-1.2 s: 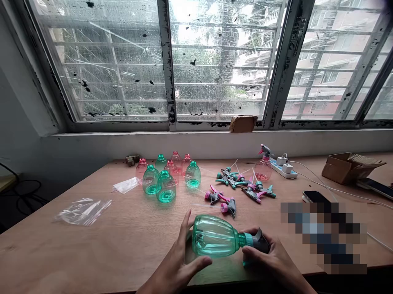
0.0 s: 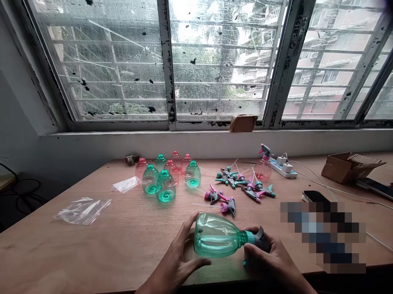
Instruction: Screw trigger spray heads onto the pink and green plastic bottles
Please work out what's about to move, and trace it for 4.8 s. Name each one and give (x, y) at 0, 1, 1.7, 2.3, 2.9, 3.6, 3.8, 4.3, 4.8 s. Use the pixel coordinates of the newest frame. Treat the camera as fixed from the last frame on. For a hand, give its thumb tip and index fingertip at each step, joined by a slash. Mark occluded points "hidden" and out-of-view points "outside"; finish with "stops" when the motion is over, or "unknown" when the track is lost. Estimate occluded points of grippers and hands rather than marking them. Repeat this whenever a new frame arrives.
left hand: (211, 261)/(199, 214) (209, 258)/(197, 213) (209, 260)/(200, 215) (207, 255)/(199, 212) (203, 250)/(196, 212) (209, 262)/(198, 214) stops

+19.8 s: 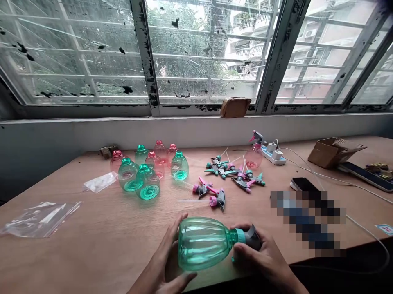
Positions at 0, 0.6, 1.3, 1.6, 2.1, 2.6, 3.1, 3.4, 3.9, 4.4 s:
left hand: (193, 265)/(183, 216) (195, 270)/(184, 215) (194, 270)/(186, 218) (190, 271)/(183, 218) (192, 269)/(185, 219) (194, 274)/(185, 220) (195, 280)/(186, 222) (194, 278)/(184, 219) (194, 275)/(185, 219) (192, 271)/(186, 219)

